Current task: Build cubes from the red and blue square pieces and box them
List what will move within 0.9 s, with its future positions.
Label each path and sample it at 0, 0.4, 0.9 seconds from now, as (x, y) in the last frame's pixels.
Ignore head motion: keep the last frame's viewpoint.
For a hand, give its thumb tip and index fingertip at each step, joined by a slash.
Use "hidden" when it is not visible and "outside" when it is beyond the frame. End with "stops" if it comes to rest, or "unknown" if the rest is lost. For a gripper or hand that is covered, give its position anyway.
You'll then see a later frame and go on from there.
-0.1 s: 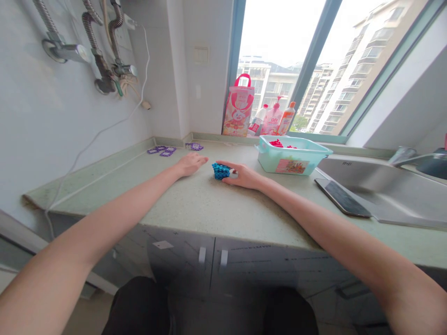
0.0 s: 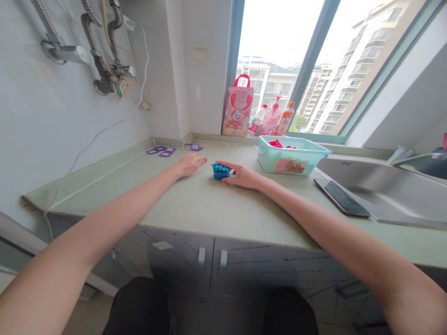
blue cube of square pieces: (221, 171) (222, 172) (229, 162)
right hand: (224, 180)/(215, 162) (225, 181)/(216, 163) (233, 171)/(225, 153)

